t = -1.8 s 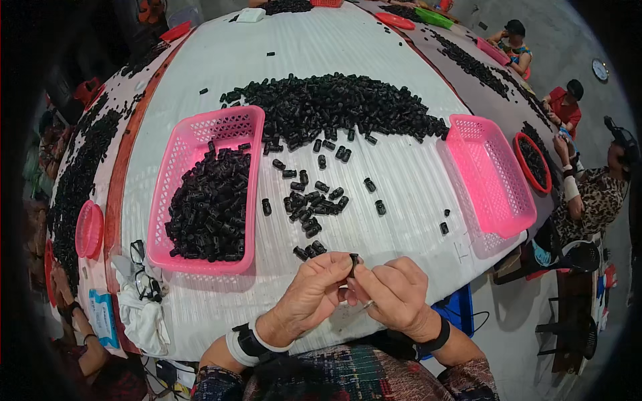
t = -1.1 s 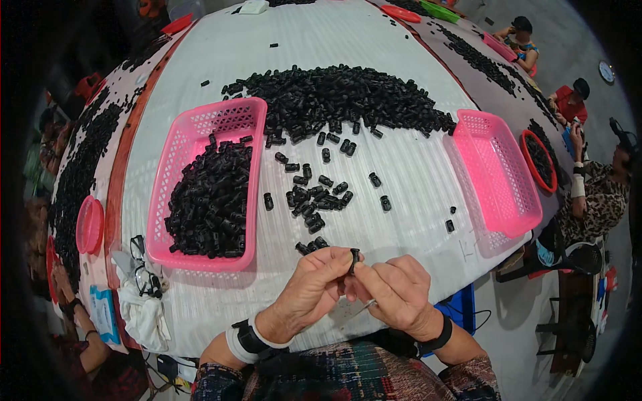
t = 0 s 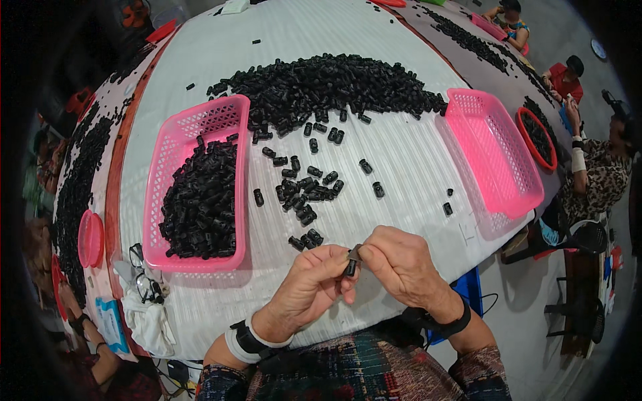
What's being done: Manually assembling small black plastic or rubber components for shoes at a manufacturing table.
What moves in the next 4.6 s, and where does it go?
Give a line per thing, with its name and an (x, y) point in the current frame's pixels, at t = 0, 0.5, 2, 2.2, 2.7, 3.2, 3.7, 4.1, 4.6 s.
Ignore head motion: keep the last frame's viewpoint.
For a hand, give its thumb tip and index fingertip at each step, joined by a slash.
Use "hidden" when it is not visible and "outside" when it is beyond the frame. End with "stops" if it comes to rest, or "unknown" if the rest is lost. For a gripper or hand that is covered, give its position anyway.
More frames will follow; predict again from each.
small black plastic component: (352, 265) (351, 263) (359, 275) (358, 273) (359, 261) (344, 243) (345, 246) (346, 247) (347, 254)
small blade with white wrapped handle: (356, 253) (354, 251) (397, 261) (396, 260) (396, 255) (382, 261) (378, 278) (379, 276) (380, 243)
left hand: (342, 255)/(353, 261) (343, 254)/(353, 259) (350, 264)/(354, 272) (351, 263)/(355, 271) (347, 255)/(357, 258) (334, 242)/(347, 239) (337, 243)/(351, 246) (337, 243)/(351, 251) (336, 248)/(348, 255)
right hand: (364, 251)/(367, 255) (361, 251)/(369, 255) (364, 274)/(362, 265) (364, 271)/(360, 263) (367, 263)/(360, 253) (349, 262)/(351, 248) (353, 262)/(356, 247) (351, 261)/(358, 249) (368, 250)/(370, 244)

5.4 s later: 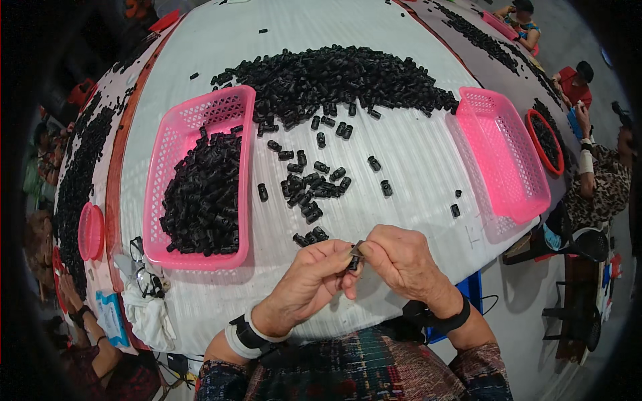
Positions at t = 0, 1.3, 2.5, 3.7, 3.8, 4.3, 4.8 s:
small black plastic component: (355, 260) (358, 262) (352, 246) (354, 259) (355, 263) (353, 262) (349, 250)
small blade with white wrapped handle: (357, 249) (360, 252) (387, 261) (366, 254) (360, 252) (356, 252) (351, 257)
left hand: (346, 250)/(358, 259) (351, 253)/(361, 261) (340, 245)/(355, 239) (344, 250)/(353, 260) (345, 252)/(355, 259) (344, 248)/(357, 257) (341, 244)/(351, 251)
right hand: (364, 246)/(372, 253) (366, 250)/(374, 255) (355, 260)/(361, 248) (370, 253)/(370, 255) (366, 252)/(368, 255) (361, 251)/(370, 255) (360, 256)/(368, 261)

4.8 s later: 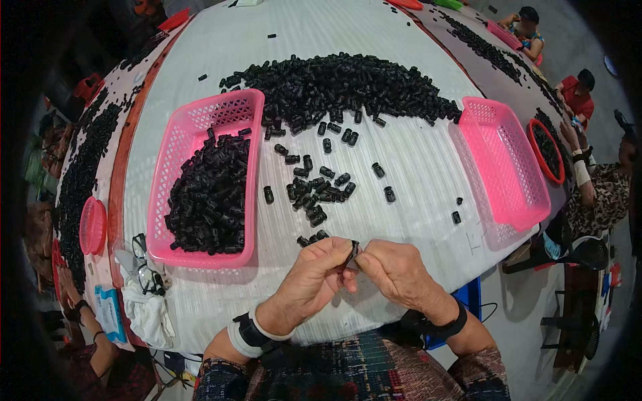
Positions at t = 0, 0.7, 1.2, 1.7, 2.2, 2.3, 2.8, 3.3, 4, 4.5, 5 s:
small black plastic component: (353, 253) (362, 268) (358, 262) (361, 261) (366, 263) (364, 263) (364, 262) (358, 255) (361, 263) (359, 258) (358, 254)
small blade with white wrapped handle: (355, 260) (364, 255) (360, 253) (385, 267) (380, 279) (381, 278) (387, 269) (373, 301) (367, 252) (363, 254) (386, 251)
left hand: (346, 246)/(355, 253) (354, 256)/(363, 263) (350, 250)/(358, 255) (352, 249)/(364, 258) (366, 268)/(369, 269) (365, 265)/(369, 267) (354, 251)/(371, 260) (344, 247)/(359, 260) (350, 254)/(365, 260) unknown
right hand: (364, 258)/(371, 264) (371, 254)/(379, 260) (365, 253)/(372, 258) (361, 278)/(370, 243) (364, 288)/(369, 257) (363, 287)/(369, 257) (363, 280)/(368, 250) (363, 272)/(364, 259) (375, 252)/(374, 253) (367, 254)/(375, 257) (374, 262)/(382, 252)

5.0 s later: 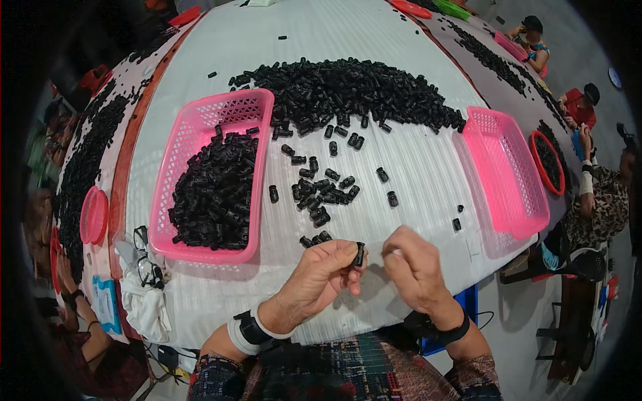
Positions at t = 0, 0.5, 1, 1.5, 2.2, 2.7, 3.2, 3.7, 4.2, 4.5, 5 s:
small black plastic component: (359, 255) (365, 262) (373, 260) (374, 252) (376, 254) (370, 272) (366, 264) (364, 263) (359, 257) (358, 251) (360, 258)
small blade with white wrapped handle: (387, 253) (388, 269) (385, 268) (398, 257) (409, 235) (404, 252) (374, 255) (366, 251) (361, 248) (376, 239) (363, 248)
left hand: (350, 246)/(362, 255) (356, 254)/(369, 259) (369, 256)/(375, 264) (364, 246)/(377, 260) (361, 254)/(378, 254) (357, 260)/(375, 265) (353, 255)/(369, 267) (351, 256)/(366, 263) (347, 251)/(360, 255) (349, 248)/(355, 254) (350, 254)/(361, 255)
right hand: (376, 263)/(383, 254) (361, 280)/(368, 247) (366, 277)/(369, 254) (366, 266)/(373, 249) (380, 241)/(382, 244) (371, 259)/(374, 256) (381, 255)/(378, 257) (373, 250)/(376, 252) (366, 249)/(372, 253) (380, 240)/(378, 246) (367, 249)/(371, 251)

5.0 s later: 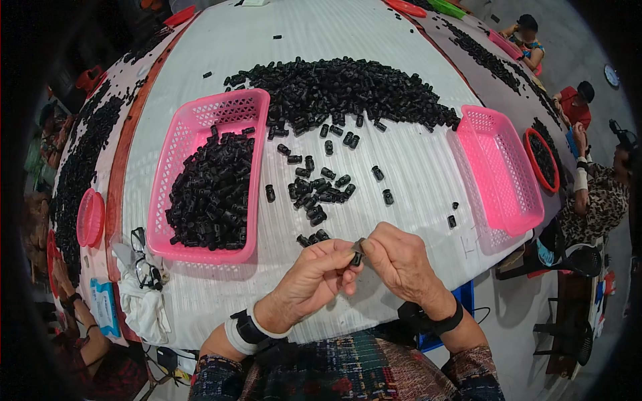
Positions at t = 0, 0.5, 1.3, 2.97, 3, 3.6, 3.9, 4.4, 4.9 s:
small black plastic component: (357, 256) (351, 243) (365, 246) (330, 233) (329, 232) (337, 250) stops
small blade with white wrapped handle: (359, 246) (377, 237) (398, 272) (354, 287) (353, 284) (340, 237) (339, 240) stops
left hand: (347, 251)/(357, 253) (340, 238)/(348, 240) (351, 245)/(367, 251) (320, 233)/(335, 238) (320, 232)/(336, 238) (323, 243)/(338, 246) (326, 243)/(339, 244) (328, 243)/(338, 245) (332, 244)/(340, 245)
right hand: (364, 246)/(368, 249) (365, 249)/(370, 244) (369, 254)/(374, 234) (344, 260)/(339, 237) (345, 260)/(339, 236) (346, 234)/(350, 238) (344, 235)/(355, 240) (344, 236)/(358, 242) (349, 238)/(360, 245)

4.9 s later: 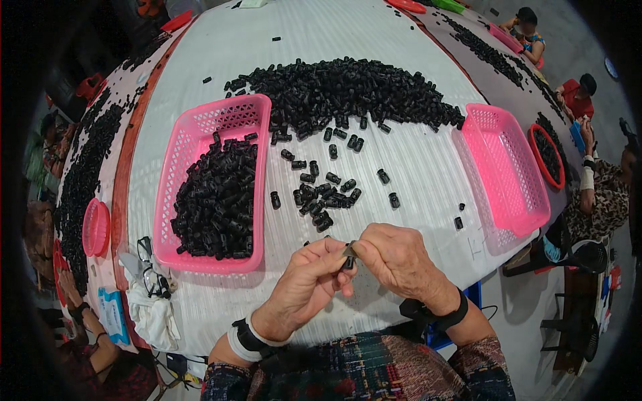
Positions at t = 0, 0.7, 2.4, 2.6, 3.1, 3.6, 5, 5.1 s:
small black plastic component: (349, 260) (349, 258) (348, 240) (340, 242) stops
small blade with white wrapped handle: (350, 251) (348, 250) (371, 276) (366, 280) (364, 298) (374, 293) (380, 278) (376, 277)
left hand: (340, 252)/(348, 253) (339, 253)/(349, 251) (337, 237)/(348, 252) (326, 241)/(344, 252) (327, 249)/(337, 250) (329, 245)/(341, 244) (327, 240)/(348, 238) (327, 240)/(347, 237)
right hand: (357, 246)/(368, 252) (355, 246)/(365, 252) (352, 268)/(355, 243) (355, 267)/(350, 246) (348, 269)/(346, 259) (355, 274)/(348, 247) (360, 270)/(351, 242) (359, 270)/(351, 244)

